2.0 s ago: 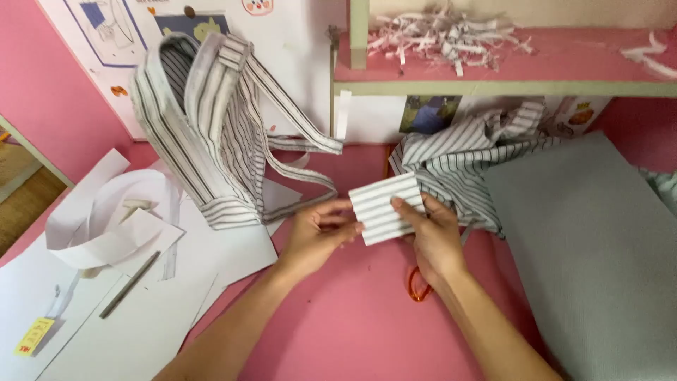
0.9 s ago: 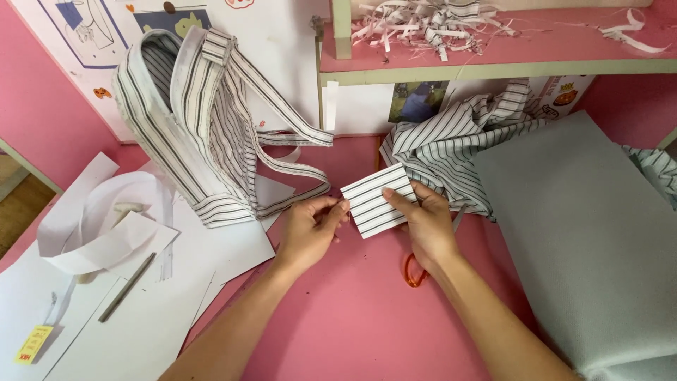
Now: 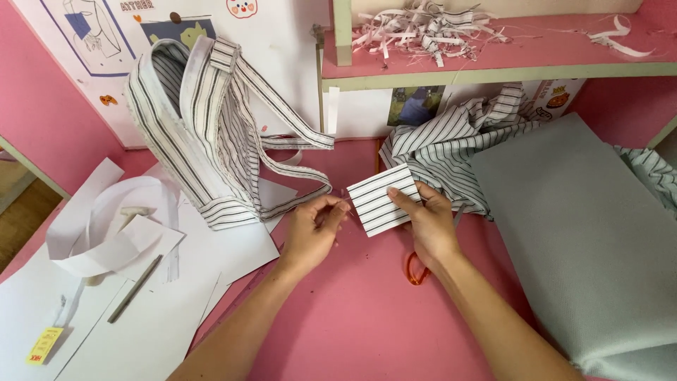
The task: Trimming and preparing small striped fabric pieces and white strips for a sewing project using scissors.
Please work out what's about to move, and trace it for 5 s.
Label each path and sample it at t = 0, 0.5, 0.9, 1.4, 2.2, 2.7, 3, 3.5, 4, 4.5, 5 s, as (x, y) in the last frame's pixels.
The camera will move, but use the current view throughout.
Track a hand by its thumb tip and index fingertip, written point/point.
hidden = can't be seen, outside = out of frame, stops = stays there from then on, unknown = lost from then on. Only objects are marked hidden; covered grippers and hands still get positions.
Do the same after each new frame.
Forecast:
small striped fabric square: (384, 200) (386, 200) (386, 202) (374, 205) (337, 209) (339, 210) (335, 210) (328, 206) (253, 153) (224, 218) (231, 212)
left hand: (343, 208)/(349, 210) (336, 202)/(343, 205) (203, 364)/outside (151, 380)/(165, 362) (338, 204)/(348, 209) (340, 217)/(347, 210) (318, 200)/(321, 190) (336, 212)/(308, 175) (263, 162)/(269, 138) (211, 216)/(200, 228) (222, 203)/(210, 215)
right hand: (386, 187)/(392, 180) (388, 188)/(393, 183) (394, 190)/(399, 181) (392, 194)/(393, 185) (363, 219)/(368, 194) (364, 218)/(361, 210) (361, 221)/(359, 209) (368, 213)/(363, 207) (362, 226)/(355, 216) stops

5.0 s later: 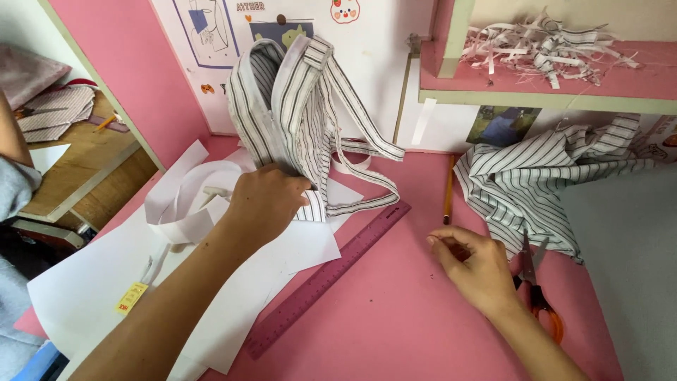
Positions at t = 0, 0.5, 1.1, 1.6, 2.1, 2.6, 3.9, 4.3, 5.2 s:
small striped fabric square: (308, 206) (316, 206) (319, 203) (339, 207) (396, 237) (389, 257) (411, 300) (411, 300) (417, 319)
white tape strip: (422, 121) (422, 121) (422, 121) (422, 121) (422, 121) (422, 121) (396, 203) (402, 258) (369, 215)
left hand: (298, 196)/(287, 206) (302, 200)/(306, 188) (304, 199)/(309, 188) (329, 207)/(308, 214) (387, 238)/(392, 213) (389, 251)/(399, 224) (379, 228)/(387, 225) (399, 255)/(399, 261) (354, 203)/(361, 217)
right hand: (434, 242)/(429, 236) (435, 244)/(428, 236) (432, 242)/(425, 237) (439, 238)/(435, 230) (483, 248)/(508, 240) (550, 288)/(527, 237) (399, 212)/(405, 224) (400, 254)/(403, 273) (396, 324)/(413, 265)

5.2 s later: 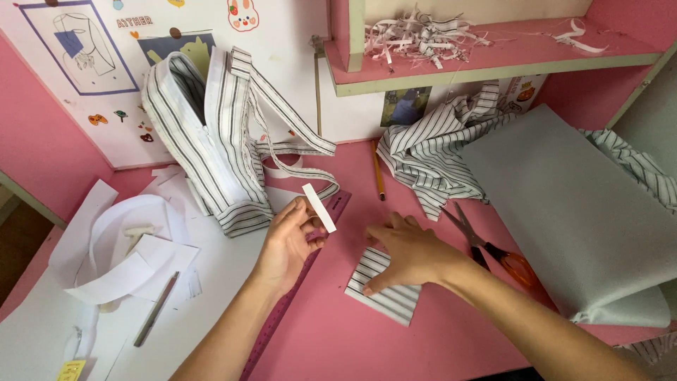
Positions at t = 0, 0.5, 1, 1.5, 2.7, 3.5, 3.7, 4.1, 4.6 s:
small striped fabric square: (384, 288) (391, 305) (366, 285) stops
white tape strip: (318, 207) (316, 209) (315, 208) (341, 222) (327, 222) (319, 205) (323, 208) (322, 208) (318, 206)
orange-handled scissors: (483, 246) (483, 246) (483, 246) (471, 242) (376, 196) (362, 236) stops
left hand: (303, 199)/(313, 211) (297, 202)/(311, 209) (296, 197)/(310, 207) (340, 225)/(335, 230) (331, 216)/(327, 223) (322, 214)/(314, 202) (323, 216)/(310, 200) (322, 214)/(310, 203) (317, 213)/(307, 201)
right hand: (369, 297)/(368, 242) (369, 291)/(378, 275) (396, 249)/(384, 247) (484, 270)/(486, 267) (373, 219)/(371, 201) (363, 267)/(344, 245) (362, 268)/(344, 242) (362, 268)/(344, 242) (359, 276)/(347, 243)

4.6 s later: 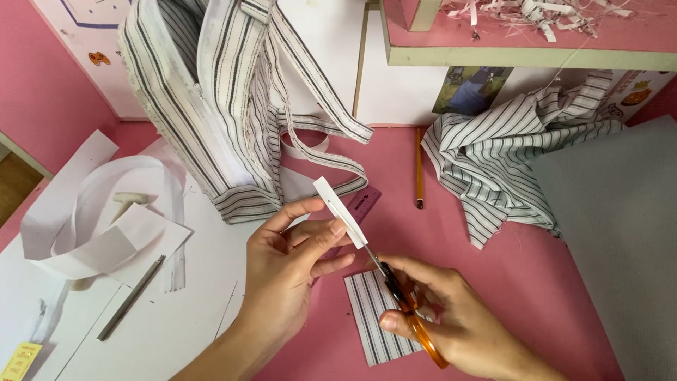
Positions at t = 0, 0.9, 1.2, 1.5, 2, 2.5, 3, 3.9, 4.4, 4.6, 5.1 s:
white tape strip: (340, 213) (336, 214) (339, 219) (317, 206) (332, 219) (351, 234) (353, 235) (357, 244) (364, 201) (389, 206) (389, 223)
orange-handled scissors: (387, 275) (386, 277) (388, 279) (405, 269) (387, 283) (389, 281) (389, 283) (400, 255) (415, 245) (410, 253) (425, 242)
thin white tape sliver: hidden hidden hidden hidden hidden hidden hidden (370, 219) (386, 241) (397, 250) (422, 281)
left hand: (337, 228)/(326, 205) (323, 211)/(324, 202) (326, 216)/(327, 207) (304, 200)/(307, 195) (321, 211)/(325, 209) (340, 225)/(342, 224) (341, 227)/(343, 223) (351, 229)/(348, 245) (375, 254)/(357, 202) (379, 258)/(382, 217) (392, 276)/(376, 233)
right hand: (380, 322)/(369, 268) (378, 315)/(374, 257) (382, 321)/(369, 269) (416, 311)/(377, 277) (381, 330)/(378, 297) (377, 320)/(376, 289) (372, 317)/(374, 288) (394, 296)/(402, 248) (464, 266)/(434, 232) (464, 266)/(428, 238) (485, 256)/(452, 229)

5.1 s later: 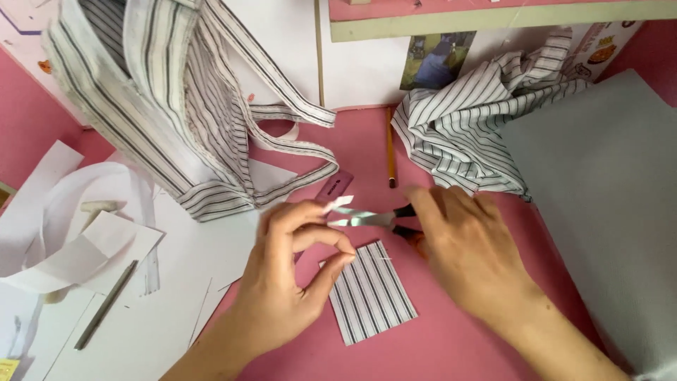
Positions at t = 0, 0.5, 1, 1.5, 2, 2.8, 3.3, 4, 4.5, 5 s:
white tape strip: (338, 203) (372, 232) (373, 227) (358, 202) (386, 222) (384, 233) (385, 236) (385, 236) (388, 231) (370, 216)
orange-handled scissors: (389, 219) (414, 219) stops
thin white tape sliver: (374, 257) (407, 311) (404, 314) (379, 302) (388, 343) (386, 342) (383, 341) (382, 342) (379, 342) (366, 340)
left hand: (348, 256)/(324, 214) (393, 311)/(371, 228) (393, 321)/(368, 226) (370, 307)/(353, 194) (376, 347)/(380, 226) (370, 338)/(384, 236) (367, 337)/(384, 245) (367, 340)/(384, 241) (365, 341)/(386, 237) (361, 336)/(369, 220)
right hand: (450, 227)/(414, 204) (433, 239)/(417, 221) (435, 252)/(424, 209) (397, 293)/(355, 300) (396, 308)/(393, 326) (392, 334)/(395, 344) (389, 339)/(400, 340) (386, 341)/(400, 342) (389, 341)/(393, 341) (388, 338)/(401, 336)

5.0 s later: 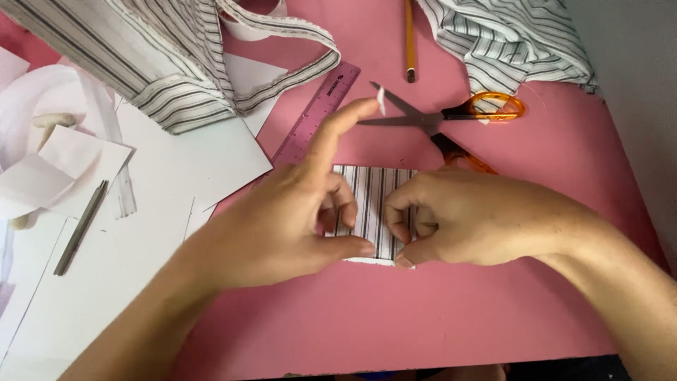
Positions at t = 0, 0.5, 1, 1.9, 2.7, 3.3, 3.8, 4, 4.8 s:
white tape strip: (381, 101) (353, 82) (378, 109) (312, 110) (253, 65) stops
orange-handled scissors: (433, 121) (433, 121) (433, 121) (435, 117) (389, 110) (357, 148) (349, 149) stops
thin white tape sliver: (376, 261) (368, 257) (375, 262) (362, 261) stops
left hand: (369, 257)/(380, 108) (328, 250)/(340, 86) (349, 264)/(363, 114) (310, 121)/(302, 101) (257, 77)/(248, 70) (240, 76)/(194, 33) (241, 82)/(202, 49) stops
right hand: (403, 259)/(419, 256) (403, 262)/(421, 250) (406, 246)/(415, 242) (490, 142)/(470, 65) (405, 167)/(388, 101) (369, 198)/(337, 154) (366, 208)/(336, 142) stops

